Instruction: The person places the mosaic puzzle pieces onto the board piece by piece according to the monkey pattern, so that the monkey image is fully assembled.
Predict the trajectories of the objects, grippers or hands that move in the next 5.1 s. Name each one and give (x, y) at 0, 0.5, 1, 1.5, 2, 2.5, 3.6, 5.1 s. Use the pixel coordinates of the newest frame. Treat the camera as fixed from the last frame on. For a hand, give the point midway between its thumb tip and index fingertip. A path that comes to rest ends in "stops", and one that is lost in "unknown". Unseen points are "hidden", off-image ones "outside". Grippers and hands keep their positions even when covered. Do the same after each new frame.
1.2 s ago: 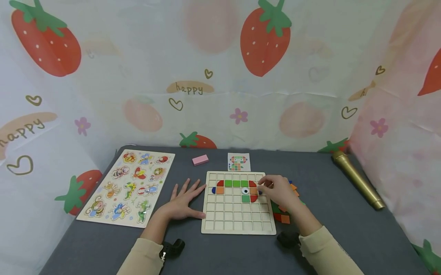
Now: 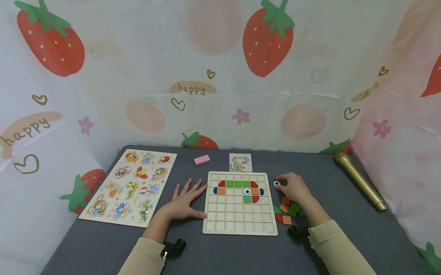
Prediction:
round white eye tile: (277, 183) (277, 184) (266, 181) (249, 183) (235, 187) (230, 189) stops
right hand: (268, 180) (268, 182) (258, 178) (244, 181) (232, 184) (227, 184) (236, 184) (278, 187)

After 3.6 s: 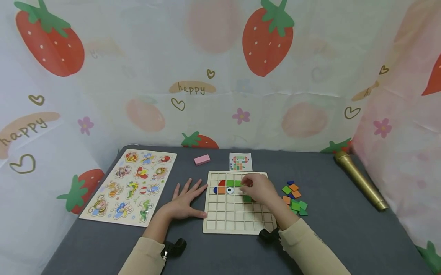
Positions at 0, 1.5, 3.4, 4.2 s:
green square tile: (287, 190) (287, 190) (251, 191) (234, 195)
right hand: (237, 184) (279, 186) (246, 187) (231, 188)

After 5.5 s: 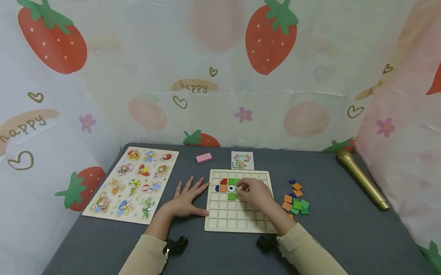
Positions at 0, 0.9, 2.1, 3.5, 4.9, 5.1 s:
red quarter-circle tile: (281, 216) (281, 216) (281, 216) (280, 214) (230, 191) (226, 193)
right hand: (232, 186) (265, 183) (285, 187) (275, 209) (228, 188) (224, 189)

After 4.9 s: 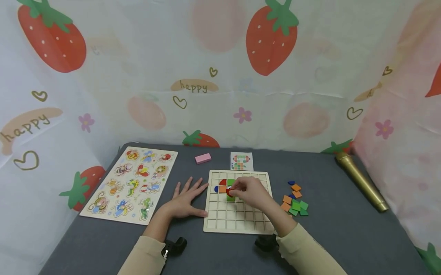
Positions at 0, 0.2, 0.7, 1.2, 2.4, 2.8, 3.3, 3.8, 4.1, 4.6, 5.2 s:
red quarter-circle tile: (229, 192) (226, 194) (222, 196) stops
orange square tile: (287, 199) (287, 199) (287, 199) (287, 199) (287, 199) (287, 199) (287, 199) (287, 199) (287, 199) (279, 190) (257, 195)
right hand: (227, 189) (223, 189) (220, 190) (219, 193) (252, 190) (269, 191) (280, 193) (278, 195) (279, 195) (272, 189) (252, 190)

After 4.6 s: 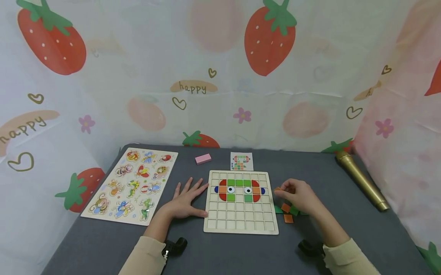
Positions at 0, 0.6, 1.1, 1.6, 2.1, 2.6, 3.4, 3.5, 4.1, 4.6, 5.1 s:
orange square tile: (278, 190) (257, 195) (240, 200) (232, 205) stops
orange square tile: (286, 208) (286, 208) (286, 208) (286, 208) (286, 208) (286, 208) (286, 208) (286, 208) (285, 207) (285, 206) (273, 200)
right hand: (271, 189) (252, 190) (238, 195) (230, 198) (228, 199) (233, 198) (265, 199) (268, 199) (276, 203) (277, 202) (265, 194)

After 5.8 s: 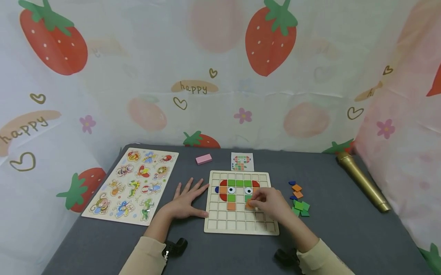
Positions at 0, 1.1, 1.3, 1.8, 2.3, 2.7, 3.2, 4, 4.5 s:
orange square tile: (249, 205) (240, 206) stops
orange square tile: (289, 219) (289, 219) (289, 219) (289, 219) (289, 219) (289, 219) (290, 218) (270, 207) (255, 208)
right hand: (245, 198) (235, 200) (237, 199) (255, 200) (273, 208) (278, 215) (280, 213) (263, 203) (250, 202)

